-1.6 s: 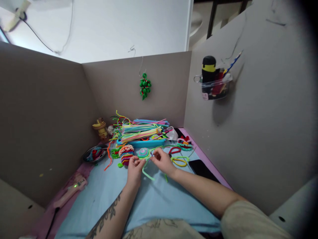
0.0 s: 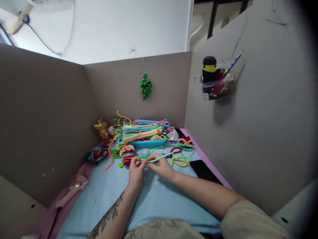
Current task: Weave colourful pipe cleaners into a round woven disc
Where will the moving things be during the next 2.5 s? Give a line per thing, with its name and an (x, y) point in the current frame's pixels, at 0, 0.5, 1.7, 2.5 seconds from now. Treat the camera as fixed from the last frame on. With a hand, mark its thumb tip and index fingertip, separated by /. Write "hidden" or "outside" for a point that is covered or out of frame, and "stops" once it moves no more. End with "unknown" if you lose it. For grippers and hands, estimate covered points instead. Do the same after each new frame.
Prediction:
round woven pipe cleaner disc: (145, 154) (146, 154) (149, 157) (151, 157)
light green pipe cleaner: (159, 158) (156, 150) stops
right hand: (148, 164)/(148, 161) (154, 152)/(155, 152) (155, 152)/(155, 152) (155, 150)/(159, 156)

